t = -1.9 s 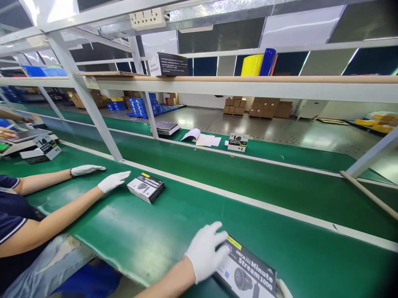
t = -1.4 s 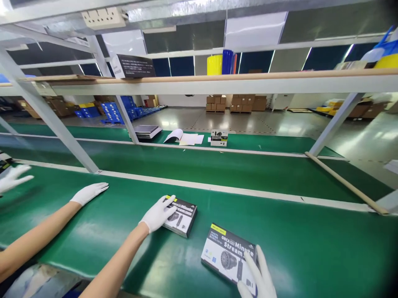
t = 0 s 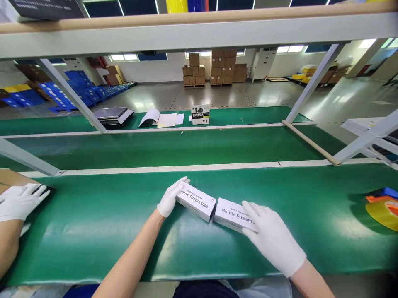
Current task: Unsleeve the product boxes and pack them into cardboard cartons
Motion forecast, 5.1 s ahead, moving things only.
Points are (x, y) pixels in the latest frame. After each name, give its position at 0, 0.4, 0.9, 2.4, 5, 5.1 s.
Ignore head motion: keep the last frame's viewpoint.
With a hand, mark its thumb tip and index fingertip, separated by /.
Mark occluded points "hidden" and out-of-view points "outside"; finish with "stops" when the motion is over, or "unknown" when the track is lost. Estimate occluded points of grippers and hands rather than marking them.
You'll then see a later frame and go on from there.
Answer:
black and white Minute Stream box: (236, 217) (230, 193) (226, 195) hidden hidden hidden
black and white Minute Stream box: (196, 201) (220, 214) (223, 218) hidden hidden hidden
left hand: (183, 184)/(186, 177) (207, 190)/(210, 183) (211, 191)/(216, 186) unknown
right hand: (248, 227)/(244, 205) (234, 198)/(229, 187) (218, 213)/(224, 198) unknown

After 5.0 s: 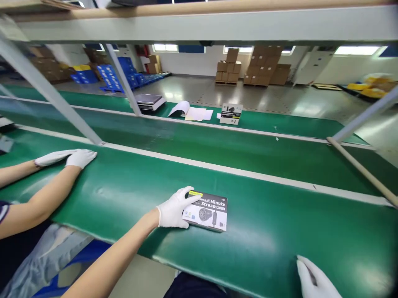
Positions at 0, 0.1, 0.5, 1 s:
black and white Minute Stream box: (206, 210) (211, 211) outside hidden
left hand: (187, 229)/(199, 195) (196, 229)/(207, 198) outside/(311, 284) unknown
right hand: (297, 262)/(294, 258) (295, 259)/(291, 253) outside unknown

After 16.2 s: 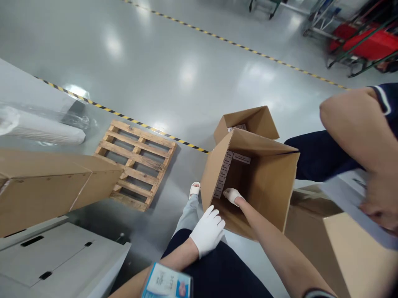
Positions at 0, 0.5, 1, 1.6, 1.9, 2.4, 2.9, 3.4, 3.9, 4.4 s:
black and white Minute Stream box: hidden (223, 192) (225, 191) (287, 267) outside outside outside outside outside outside
left hand: (225, 232)/(223, 228) (220, 228)/(223, 224) (219, 231)/(224, 223) (314, 286)/(314, 242) outside outside outside outside outside outside
right hand: (222, 192)/(223, 195) (227, 185)/(227, 187) (227, 182)/(227, 185) (324, 278)/(308, 242) outside outside outside outside outside outside

